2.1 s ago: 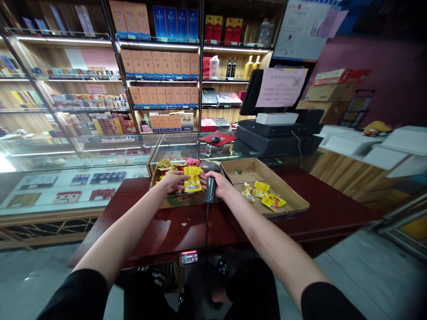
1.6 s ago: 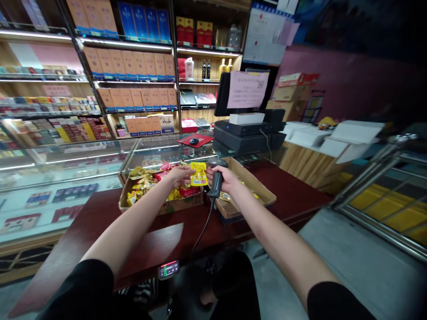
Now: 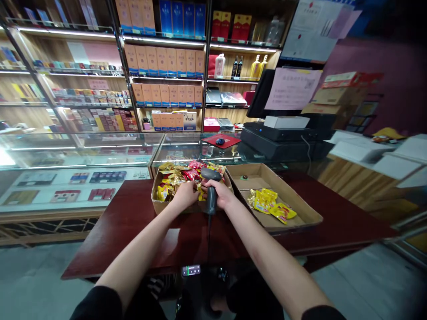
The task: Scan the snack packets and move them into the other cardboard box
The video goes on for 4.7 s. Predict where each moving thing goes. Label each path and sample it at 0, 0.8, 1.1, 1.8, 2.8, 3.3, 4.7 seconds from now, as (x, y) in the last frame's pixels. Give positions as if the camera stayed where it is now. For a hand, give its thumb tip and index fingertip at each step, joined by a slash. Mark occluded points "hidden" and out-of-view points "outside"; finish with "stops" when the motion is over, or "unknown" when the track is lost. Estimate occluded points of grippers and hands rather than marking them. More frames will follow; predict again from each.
dark grey barcode scanner: (211, 188) (212, 193) (218, 183) (217, 203) (212, 206) (213, 206) (233, 180)
yellow snack packet: (199, 188) (194, 184) (202, 173) (201, 169) (202, 170) (202, 170) (214, 170)
left hand: (201, 193)/(199, 190) (191, 176)/(191, 180) (206, 173)/(204, 171) (203, 170)/(201, 167) (203, 171)/(201, 169) (203, 172)/(201, 170) (216, 172)/(214, 169)
right hand: (206, 185)/(205, 181) (208, 194)/(206, 187) (214, 181)/(213, 173) (206, 200)/(208, 203) (203, 204)/(205, 206) (203, 203)/(205, 206) (229, 172)/(225, 168)

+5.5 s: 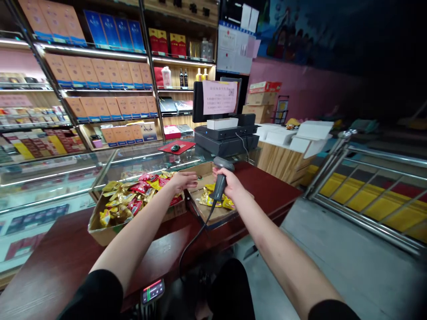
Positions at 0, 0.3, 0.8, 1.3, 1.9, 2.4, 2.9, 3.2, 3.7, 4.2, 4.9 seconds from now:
dark grey barcode scanner: (221, 178) (189, 182) (169, 189) (167, 193) (161, 228) (158, 224) (157, 223) (157, 222) (157, 222) (170, 186) (203, 172)
yellow snack packet: hidden hidden (157, 188) (154, 186) (150, 186) (153, 186) (152, 184) (152, 185) (152, 185) (154, 185) (190, 172)
left hand: (198, 177)/(197, 174) (165, 181)/(165, 178) (156, 187)/(153, 189) (151, 190)/(151, 188) (146, 189)/(146, 184) (149, 187)/(151, 185) (149, 185)/(150, 183) (149, 185)/(149, 183) (148, 185)/(149, 182) (149, 185)/(150, 183) (186, 171)/(185, 170)
right hand: (217, 172)/(215, 169) (185, 176)/(183, 173) (163, 185)/(165, 184) (157, 195)/(158, 191) (151, 232)/(156, 231) (145, 225)/(151, 224) unknown

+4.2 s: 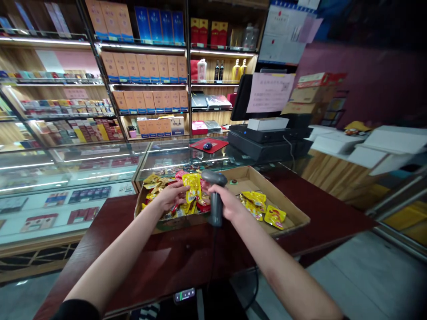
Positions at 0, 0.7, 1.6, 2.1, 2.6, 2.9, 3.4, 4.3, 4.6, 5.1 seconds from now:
dark grey barcode scanner: (216, 193) (251, 182) (223, 187) (200, 191) (208, 196) (211, 205) (205, 220) (204, 227) stops
yellow snack packet: (192, 186) (228, 177) (249, 187) stops
small gold foil snack packet: hidden hidden hidden (185, 194) (187, 195) (193, 196) (190, 186) stops
left hand: (192, 188)/(192, 185) (229, 177)/(228, 175) (192, 174)/(189, 171) (184, 192)/(182, 190) (187, 193)/(184, 199) (195, 187)/(193, 192) (188, 180)/(188, 182) (189, 184)/(185, 181) (190, 183)/(186, 181) (190, 184)/(189, 180)
right hand: (208, 191)/(206, 186) (244, 173)/(241, 171) (216, 178)/(212, 176) (193, 189)/(192, 185) (201, 190)/(198, 186) (204, 203)/(205, 196) (194, 218)/(196, 218) (193, 226)/(197, 230) stops

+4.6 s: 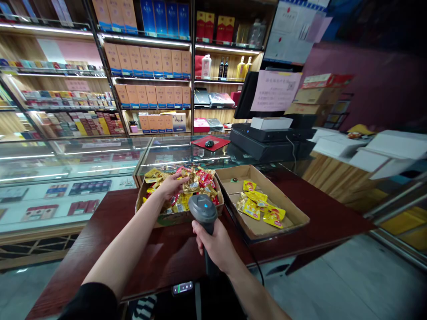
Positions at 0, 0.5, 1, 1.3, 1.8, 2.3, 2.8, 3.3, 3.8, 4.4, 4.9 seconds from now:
dark grey barcode scanner: (206, 223) (207, 222) (213, 194) (220, 187) (234, 184) (246, 181) (195, 185) (186, 197) (205, 189) (211, 198) (200, 222)
small gold foil snack packet: (191, 183) (191, 182) (192, 186) (205, 189) (252, 185) (244, 188) (236, 192) stops
red snack packet: hidden hidden hidden hidden hidden hidden (174, 197) (174, 197) (184, 187) (192, 178) (189, 178)
left hand: (192, 178)/(188, 176) (192, 179)/(191, 175) (192, 182)/(188, 182) (207, 185)/(201, 184) (255, 181)/(248, 177) (232, 177)/(226, 175) (177, 177)/(175, 175) (169, 184)/(173, 181) (187, 201)/(186, 201) (195, 179)/(192, 179) (194, 180)/(188, 180)
right hand: (194, 222)/(198, 226) (196, 222)/(200, 226) (203, 191)/(203, 187) (213, 180)/(211, 181) unknown

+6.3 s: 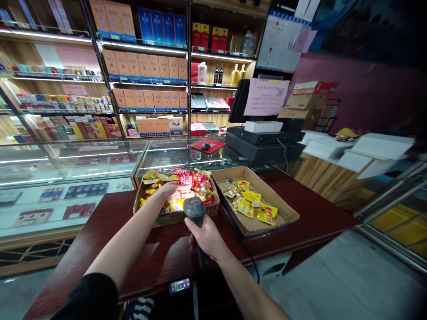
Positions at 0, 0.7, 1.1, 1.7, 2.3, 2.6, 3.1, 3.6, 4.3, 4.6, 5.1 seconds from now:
dark grey barcode scanner: (197, 222) (202, 189) (240, 179) (240, 179) (188, 185) (182, 194) (181, 197) (206, 190) (207, 207) (198, 219) (196, 219)
red snack packet: (185, 181) (187, 183) (226, 176) (232, 193) stops
long pale gold snack packet: hidden hidden hidden hidden (169, 200) (169, 200) (167, 197) (192, 182) (196, 181) (194, 185) (194, 186)
left hand: (190, 185)/(189, 185) (192, 182)/(188, 181) (230, 173)/(226, 175) (226, 173)/(222, 173) (171, 177)/(170, 175) (169, 185)/(170, 183) (163, 186)/(165, 181) (185, 182)/(179, 173) (189, 179)/(184, 180) (187, 183)/(184, 183) (186, 184)/(184, 183)
right hand: (187, 219)/(189, 220) (197, 180)/(197, 179) (234, 171)/(236, 170) (233, 169)/(234, 169) (181, 182)/(181, 181) (175, 192)/(176, 192) (175, 196)/(175, 195) (205, 182)/(202, 180) (198, 201)/(198, 198) (188, 217)/(190, 217) (186, 218)/(189, 217)

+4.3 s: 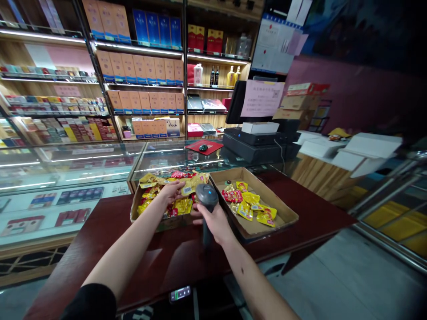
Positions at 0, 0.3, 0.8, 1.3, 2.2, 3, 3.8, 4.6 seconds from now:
dark grey barcode scanner: (207, 211) (198, 224) (195, 223) (196, 224) (206, 211) (286, 202) (222, 197) (191, 198)
long pale gold snack packet: (194, 184) (193, 188) (193, 189) (192, 189) (191, 189) (249, 191) (258, 216) (258, 216)
left hand: (187, 182)/(182, 183) (186, 186)/(182, 186) (184, 187)/(183, 186) (184, 186)/(183, 186) (185, 187)/(183, 186) (246, 184)/(246, 184) (184, 176)/(183, 173) (182, 201)/(183, 191)
right hand: (197, 205)/(197, 202) (187, 222)/(189, 222) (185, 223)/(188, 222) (186, 223)/(189, 222) (197, 209)/(199, 205) (277, 196)/(275, 192) (216, 193)/(214, 190) (186, 195)/(186, 193)

